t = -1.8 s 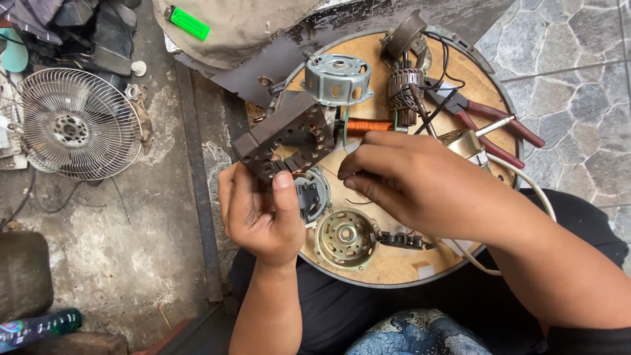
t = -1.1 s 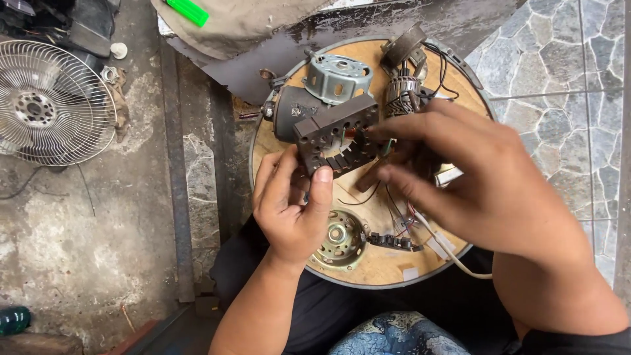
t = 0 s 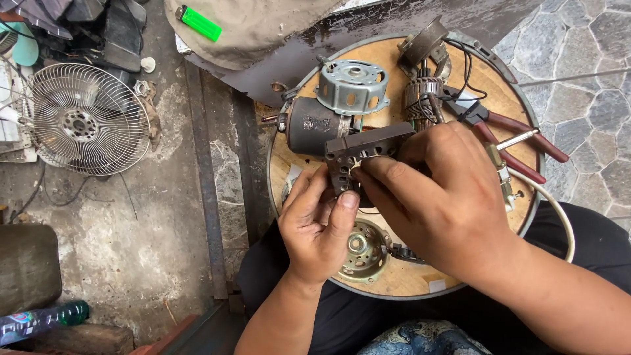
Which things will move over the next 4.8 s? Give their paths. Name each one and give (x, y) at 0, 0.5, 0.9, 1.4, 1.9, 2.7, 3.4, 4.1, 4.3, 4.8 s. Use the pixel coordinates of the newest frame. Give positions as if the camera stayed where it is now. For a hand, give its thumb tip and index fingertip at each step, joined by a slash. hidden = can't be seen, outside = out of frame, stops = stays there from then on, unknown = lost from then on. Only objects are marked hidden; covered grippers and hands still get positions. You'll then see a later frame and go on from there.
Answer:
square brown metal stator core: (371, 161) (372, 165) (377, 164) (382, 161) (384, 161) (368, 149) (371, 147) (371, 163) (366, 166) (359, 157)
left hand: (351, 199)/(341, 162) (350, 199)/(342, 166) (357, 200)/(344, 166) (360, 200)/(346, 161) (362, 199)/(348, 164) (345, 185)/(336, 144) (350, 187)/(339, 149) (365, 201)/(359, 156) (364, 199)/(356, 158) (341, 192)/(325, 151)
right hand: (364, 171)/(371, 160) (370, 158)/(413, 114) (369, 163)/(439, 58) (377, 163)/(450, 48) (377, 166)/(443, 45) (400, 186)/(400, 168) (383, 199)/(373, 186) (370, 165)/(369, 137) (366, 170)/(367, 142) (369, 170)/(376, 163)

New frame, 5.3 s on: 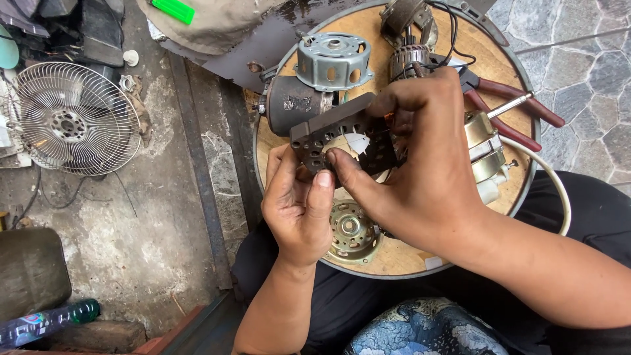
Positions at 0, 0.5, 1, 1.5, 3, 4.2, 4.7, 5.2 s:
square brown metal stator core: (343, 141) (335, 137) (351, 139) (358, 142) (354, 147) (338, 139) stops
left hand: (325, 179)/(316, 139) (320, 173)/(309, 137) (335, 182)/(313, 137) (340, 185)/(323, 140) (351, 178)/(337, 134) (321, 169)/(322, 143) (325, 172)/(317, 136) (328, 175)/(324, 139)
right hand: (344, 146)/(385, 99) (341, 150)/(399, 87) (357, 143)/(399, 50) (359, 147)/(396, 37) (350, 140)/(343, 93) (354, 159)/(367, 111) (337, 149)/(342, 136) (337, 138)/(352, 144)

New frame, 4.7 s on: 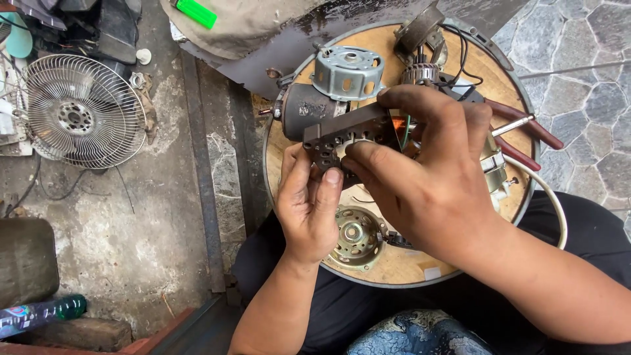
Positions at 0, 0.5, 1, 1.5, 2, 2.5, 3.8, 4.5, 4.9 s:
square brown metal stator core: (351, 144) (354, 142) (358, 145) (364, 145) (373, 139) (354, 128) (349, 146) (300, 127) (307, 129)
left hand: (336, 175)/(330, 141) (339, 179)/(337, 144) (342, 181)/(334, 143) (347, 182)/(334, 141) (358, 180)/(342, 139) (341, 169)/(323, 127) (351, 177)/(328, 138) (299, 166)/(269, 136) (304, 165)/(278, 135)
right hand: (351, 153)/(357, 141) (351, 143)/(367, 149) (357, 142)/(403, 113) (372, 146)/(407, 72) (376, 145)/(414, 39) (389, 160)/(392, 153) (357, 164)/(352, 126) (375, 217)/(358, 199) (390, 228)/(338, 188)

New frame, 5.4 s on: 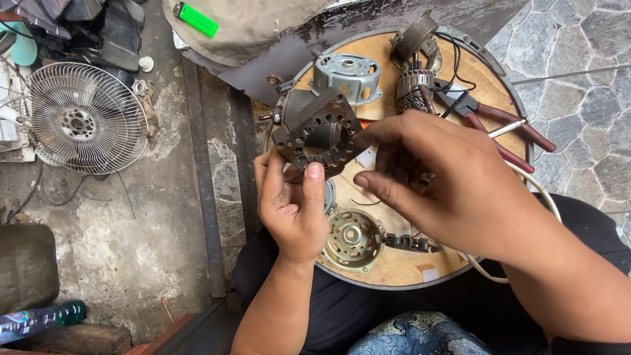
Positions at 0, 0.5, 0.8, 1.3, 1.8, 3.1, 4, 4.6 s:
square brown metal stator core: (321, 136) (350, 146) (349, 147) (362, 156) (369, 150) (369, 156) (349, 146) (357, 153)
left hand: (316, 171)/(296, 139) (343, 184)/(326, 145) (339, 186)/(329, 148) (344, 194)/(328, 151) (353, 193)/(340, 153) (360, 187)/(352, 145) (337, 182)/(325, 143) (340, 189)/(325, 146)
right hand: (366, 184)/(367, 144) (359, 174)/(355, 156) (347, 164)/(362, 157) (361, 152)/(401, 83) (376, 146)/(404, 55) (364, 147)/(364, 99) (353, 152)/(374, 151) (359, 147)/(407, 86)

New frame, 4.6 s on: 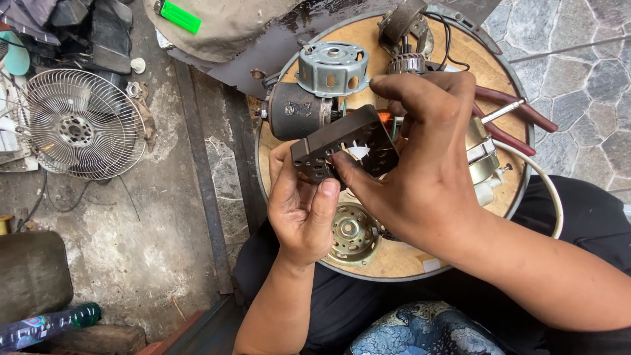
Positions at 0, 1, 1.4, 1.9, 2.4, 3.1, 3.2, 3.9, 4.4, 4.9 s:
square brown metal stator core: (345, 149) (328, 125) (336, 124) (349, 142) (339, 135) (349, 143) (348, 142) (347, 145) (354, 146) (357, 138)
left hand: (331, 187)/(314, 143) (322, 168)/(305, 130) (331, 171)/(306, 126) (343, 180)/(329, 131) (333, 169)/(305, 137) (340, 177)/(326, 134) (340, 179)/(330, 137) (331, 181)/(322, 142) (343, 188)/(318, 142) (346, 181)/(332, 142)
right hand: (348, 142)/(389, 77) (380, 161)/(375, 130) (358, 187)/(349, 176) (358, 142)/(347, 99) (357, 164)/(344, 133) (354, 165)/(356, 150) (348, 160)/(360, 147) (349, 137)/(387, 120) (362, 142)/(391, 70) (366, 141)/(392, 41)

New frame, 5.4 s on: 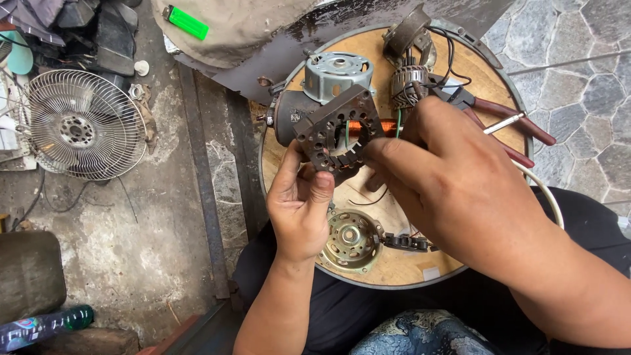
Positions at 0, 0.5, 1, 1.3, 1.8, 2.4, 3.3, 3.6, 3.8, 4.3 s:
square brown metal stator core: (341, 133) (361, 139) (356, 165) (349, 165) (344, 146) (349, 151) (362, 160) (365, 158) (348, 143) (343, 135)
left hand: (332, 177)/(312, 135) (349, 188)/(332, 142) (359, 199)/(349, 152) (360, 202)/(351, 152) (339, 189)/(329, 150) (335, 188)/(327, 154) (350, 196)/(336, 164) (354, 192)/(338, 161) (338, 181)/(321, 144) (336, 175)/(319, 140)
right hand: (375, 175)/(369, 161) (360, 159)/(351, 146) (363, 162)/(359, 133) (360, 168)/(351, 141) (350, 164)/(368, 159) (352, 146)/(395, 117) (374, 156)/(394, 93) (383, 151)/(395, 75) (365, 159)/(402, 92) (368, 191)/(360, 177)

